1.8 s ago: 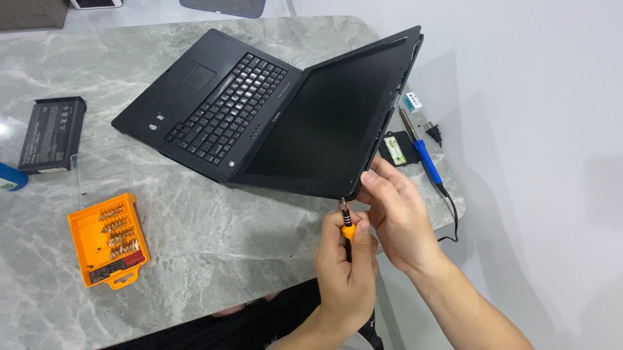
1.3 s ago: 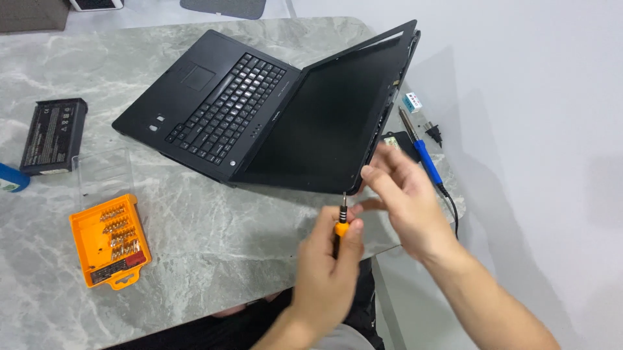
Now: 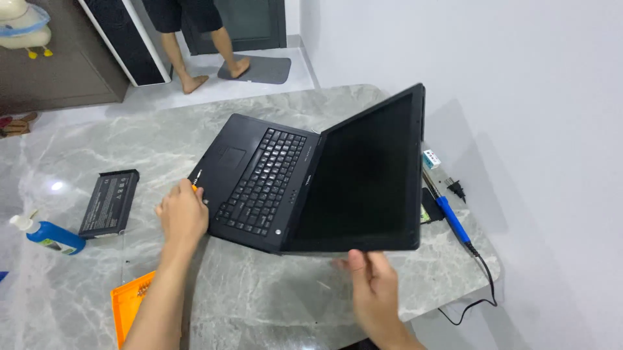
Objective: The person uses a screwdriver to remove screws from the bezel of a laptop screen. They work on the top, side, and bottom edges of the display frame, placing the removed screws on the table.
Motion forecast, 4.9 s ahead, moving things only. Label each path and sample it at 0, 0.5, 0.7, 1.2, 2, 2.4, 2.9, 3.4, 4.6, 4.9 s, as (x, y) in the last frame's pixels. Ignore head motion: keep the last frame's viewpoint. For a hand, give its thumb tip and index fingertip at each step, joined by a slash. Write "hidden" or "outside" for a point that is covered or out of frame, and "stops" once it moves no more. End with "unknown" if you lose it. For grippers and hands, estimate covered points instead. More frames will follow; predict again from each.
black Dell laptop: (306, 179) (333, 186) (338, 182) (339, 174) (337, 191) (325, 178) (307, 187) (310, 183) (315, 172) (317, 171)
orange and black screwdriver: (193, 192) (218, 235) (230, 247) (247, 266) (214, 260) (218, 262) (244, 309) (379, 152) (387, 138) (391, 131)
left hand: (197, 190)/(189, 194) (225, 235)/(216, 242) (238, 246)/(230, 255) (254, 262)/(247, 272) (224, 256)/(213, 263) (230, 262)/(218, 269) (257, 307)/(241, 317) (382, 158)/(376, 155) (403, 145)/(407, 148) (407, 138)/(408, 138)
right hand: (353, 254)/(346, 266) (429, 232)/(413, 237) (443, 218)/(421, 219) (441, 197)/(426, 196) (367, 250)/(393, 221) (365, 224)/(382, 199) (372, 206)/(378, 178) (416, 174)/(415, 156) (421, 168)/(410, 161) (421, 169)/(410, 163)

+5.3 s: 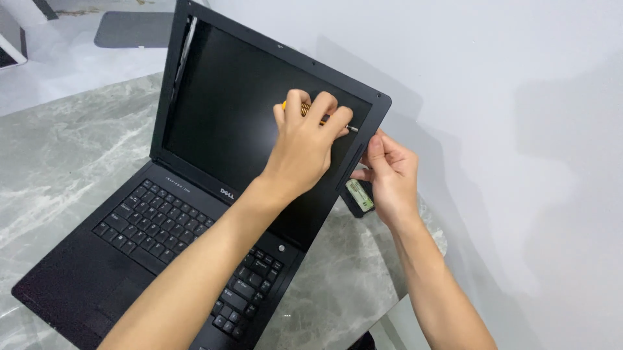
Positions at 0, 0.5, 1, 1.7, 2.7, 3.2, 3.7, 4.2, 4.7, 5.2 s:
black Dell laptop: (224, 197) (225, 198) (226, 198) (228, 198) (225, 200) (225, 200) (237, 200) (236, 207) (221, 216) (230, 208)
orange and black screwdriver: (317, 116) (321, 117) (325, 110) (331, 107) (310, 143) (274, 170) (340, 164) (229, 333) outside (128, 341)
left hand: (345, 125)/(343, 123) (349, 122)/(347, 128) (353, 117)/(352, 121) (357, 112)/(355, 114) (334, 155)/(339, 152) (288, 163)/(298, 166) (356, 166)/(351, 161) (288, 340)/(235, 316) outside (173, 348)/(136, 326)
right hand: (374, 134)/(357, 121) (373, 133)/(355, 122) (373, 134)/(353, 124) (372, 135)/(348, 133) (375, 133)/(351, 131) (375, 136)/(351, 128) (370, 146)/(355, 131) (387, 138)/(401, 106) (363, 142)/(377, 108) (382, 197)/(411, 180)

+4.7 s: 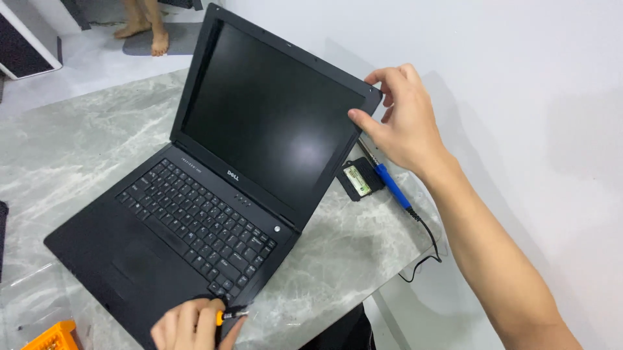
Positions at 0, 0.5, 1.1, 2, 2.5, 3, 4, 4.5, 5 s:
orange and black screwdriver: (215, 319) (144, 296) (200, 279) (342, 194) (343, 181) (345, 171) (346, 198) (339, 201) (341, 202)
left hand: (242, 311)/(219, 307) (183, 307)/(151, 284) (226, 283)/(212, 273) (370, 175)/(361, 162) (361, 180)/(359, 163) (363, 185)/(359, 164) (355, 193)/(361, 161) (353, 192)/(360, 164) (356, 193)/(358, 166)
right hand: (353, 116)/(365, 85) (366, 160)/(392, 145) (366, 148)/(384, 143) (364, 129)/(385, 153) (377, 148)/(370, 152) (375, 161)/(373, 143) (367, 176)/(379, 150) (364, 178)/(376, 147) (346, 222)/(360, 196)

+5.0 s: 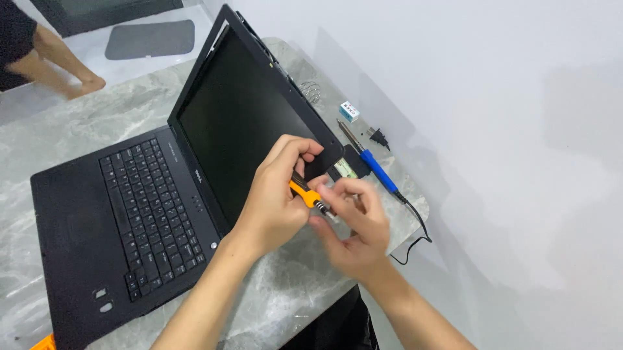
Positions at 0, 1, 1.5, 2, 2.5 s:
orange and black screwdriver: (306, 193) (373, 184) (426, 166) (405, 135) (403, 136)
right hand: (311, 213)/(322, 185) (383, 184)/(370, 145) (421, 148)/(389, 141) (386, 101)/(366, 144) (402, 105)/(368, 140)

